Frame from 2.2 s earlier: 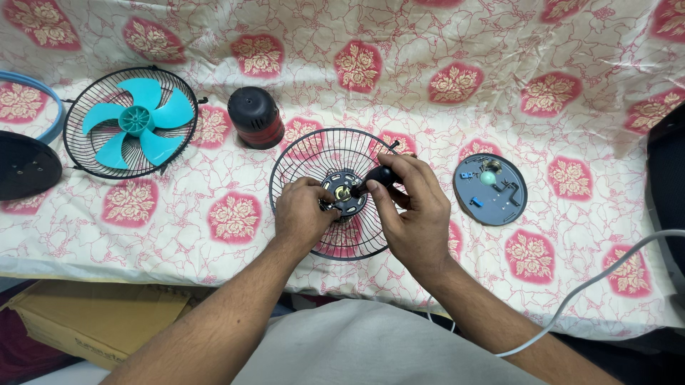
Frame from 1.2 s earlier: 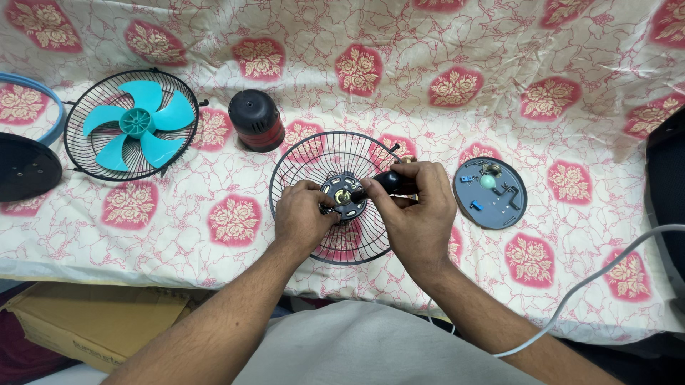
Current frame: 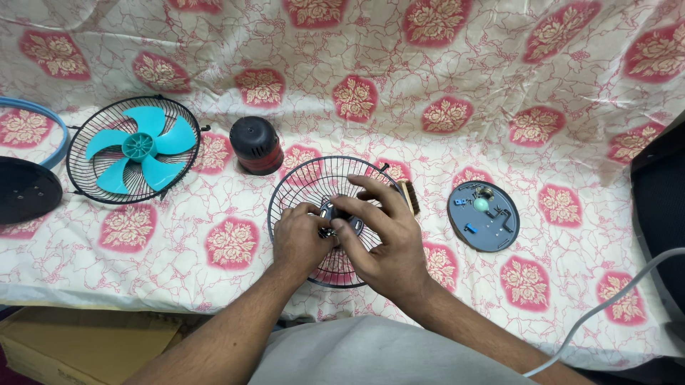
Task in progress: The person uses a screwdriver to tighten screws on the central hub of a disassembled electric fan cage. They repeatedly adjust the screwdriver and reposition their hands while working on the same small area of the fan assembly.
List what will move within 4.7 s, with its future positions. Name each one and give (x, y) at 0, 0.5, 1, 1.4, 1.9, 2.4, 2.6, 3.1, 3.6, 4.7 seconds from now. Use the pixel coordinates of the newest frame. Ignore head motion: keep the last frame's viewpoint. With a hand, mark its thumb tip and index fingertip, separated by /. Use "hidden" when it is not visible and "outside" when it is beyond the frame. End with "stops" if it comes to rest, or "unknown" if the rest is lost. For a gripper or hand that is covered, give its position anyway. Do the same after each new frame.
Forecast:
right hand: (340, 226)/(338, 201) (335, 223)/(335, 199) (346, 227)/(330, 200) (335, 230)/(326, 202) (329, 226)/(324, 201) (344, 226)/(332, 196) (329, 221)/(326, 195) (339, 215)/(335, 187) (332, 222)/(336, 193) (327, 230)/(327, 203)

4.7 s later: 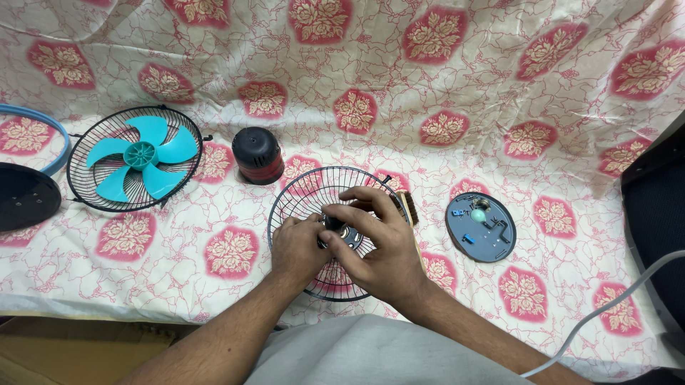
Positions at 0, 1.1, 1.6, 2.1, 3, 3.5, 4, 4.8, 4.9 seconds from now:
black-handled screwdriver: (333, 224) (339, 224) (345, 213) (342, 220) (343, 215) (342, 221) (332, 223) (326, 254) (330, 253)
black wire fan cage with motor hub: (335, 233) (338, 231) (338, 230) (338, 230) (338, 229) (337, 226) (332, 231) (322, 271) (325, 272)
left hand: (336, 244)/(327, 236) (338, 245)/(331, 231) (339, 254)/(332, 238) (341, 246)/(330, 233) (338, 250)/(332, 235) (337, 246)/(338, 234) (331, 248)/(326, 244) (321, 284)/(317, 276) (324, 286)/(322, 280)
right hand: (329, 237)/(330, 211) (331, 238)/(331, 215) (348, 224)/(347, 198) (341, 235)/(338, 208) (343, 227)/(338, 202) (338, 230)/(337, 201) (331, 234)/(329, 200) (312, 266)/(316, 240) (315, 267)/(317, 237)

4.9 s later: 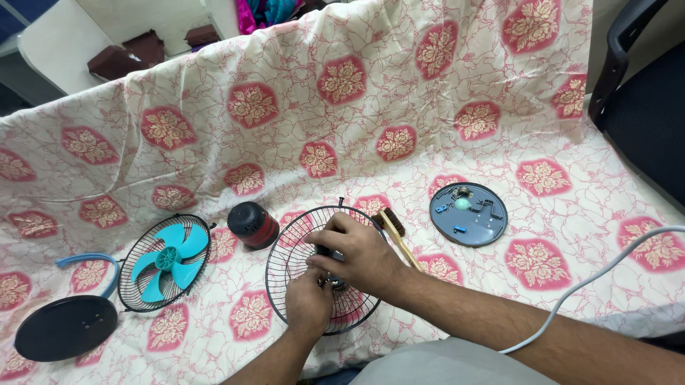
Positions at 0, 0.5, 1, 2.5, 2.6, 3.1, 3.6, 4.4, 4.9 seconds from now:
black-handled screwdriver: (323, 251) (333, 271) (332, 284) (349, 220) (348, 220) (353, 206) (351, 198) (347, 199) (350, 203)
black wire fan cage with motor hub: (327, 269) (342, 281) (341, 298) (340, 218) stops
left hand: (330, 282)/(326, 277) (349, 292)/(332, 302) (342, 307)/(336, 308) (349, 232)/(337, 215) (346, 228)/(335, 218) (339, 227)/(325, 230) stops
right hand: (312, 267)/(308, 239) (332, 284)/(320, 267) (336, 293)/(315, 280) (343, 234)/(342, 210) (345, 232)/(338, 208) (347, 220)/(342, 189) (350, 212)/(339, 177) (345, 216)/(335, 180) (350, 219)/(342, 190)

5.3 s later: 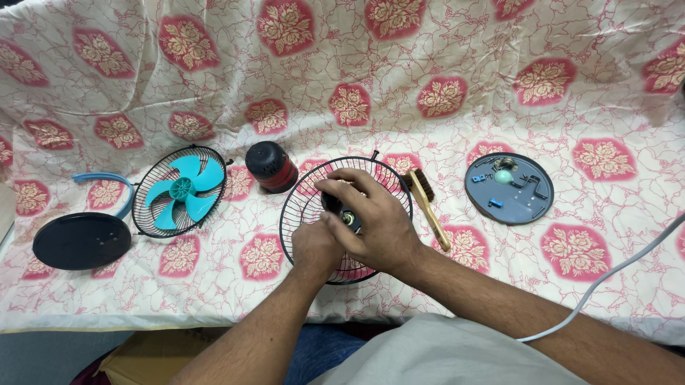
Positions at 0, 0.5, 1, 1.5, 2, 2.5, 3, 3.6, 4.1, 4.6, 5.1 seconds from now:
left hand: (343, 228)/(333, 237) (344, 227)/(334, 238) (348, 226)/(338, 226) (352, 230)/(341, 234) (349, 231)/(337, 233) (353, 232)/(334, 233) (349, 229)/(335, 232) (354, 233)/(339, 236) (352, 231)/(336, 217) (339, 232)/(332, 232) (349, 232)/(338, 236)
right hand: (328, 218)/(322, 185) (327, 220)/(320, 193) (338, 214)/(323, 177) (325, 229)/(320, 198) (325, 226)/(315, 191) (330, 221)/(321, 189) (321, 223)/(313, 197) (330, 216)/(311, 184) (320, 221)/(312, 197) (328, 209)/(318, 170) (317, 212)/(313, 182)

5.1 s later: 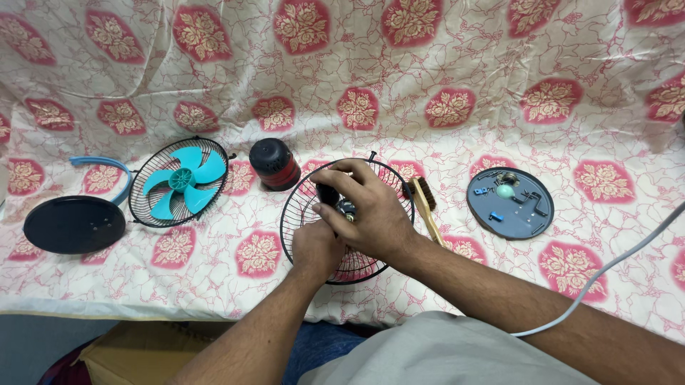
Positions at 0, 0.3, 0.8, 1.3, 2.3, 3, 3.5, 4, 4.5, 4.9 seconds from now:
black-handled screwdriver: (327, 195) (333, 195) (337, 195) (346, 203) (358, 200) (379, 212) (372, 209) (373, 200) (360, 199) (348, 195)
left hand: (347, 234)/(336, 237) (345, 245)/(337, 238) (346, 250)/(337, 238) (341, 247)/(336, 237) (351, 245)/(348, 228) (349, 252)/(350, 235) (350, 251)/(353, 234) (351, 252)/(353, 237) (354, 250)/(355, 232) (354, 246)/(354, 232)
right hand: (319, 209)/(317, 179) (330, 199)/(317, 169) (334, 200)/(327, 167) (340, 201)/(337, 183) (367, 198)/(363, 175) (384, 204)/(386, 184) (375, 205)/(379, 184) (380, 198)/(379, 176) (356, 204)/(353, 183) (343, 206)/(337, 182)

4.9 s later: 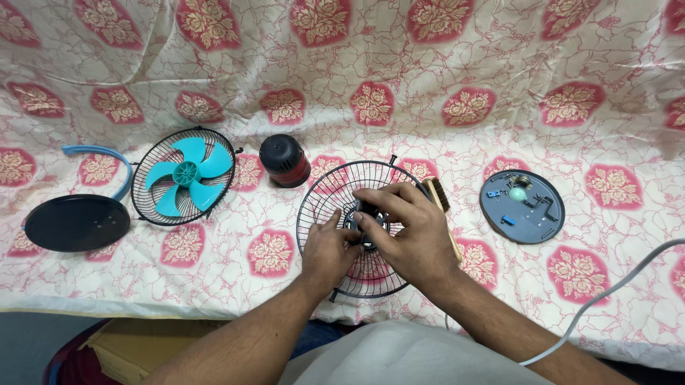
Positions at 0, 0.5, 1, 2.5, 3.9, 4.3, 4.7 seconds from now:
black-handled screwdriver: (367, 209) (389, 210) (390, 217) (380, 220) (381, 212) (392, 201) (381, 209)
right hand: (361, 220)/(356, 195) (382, 216)/(384, 191) (386, 219)/(384, 194) (374, 227)/(368, 207) (369, 217)/(374, 194) (391, 207)/(392, 173) (376, 223)/(371, 187)

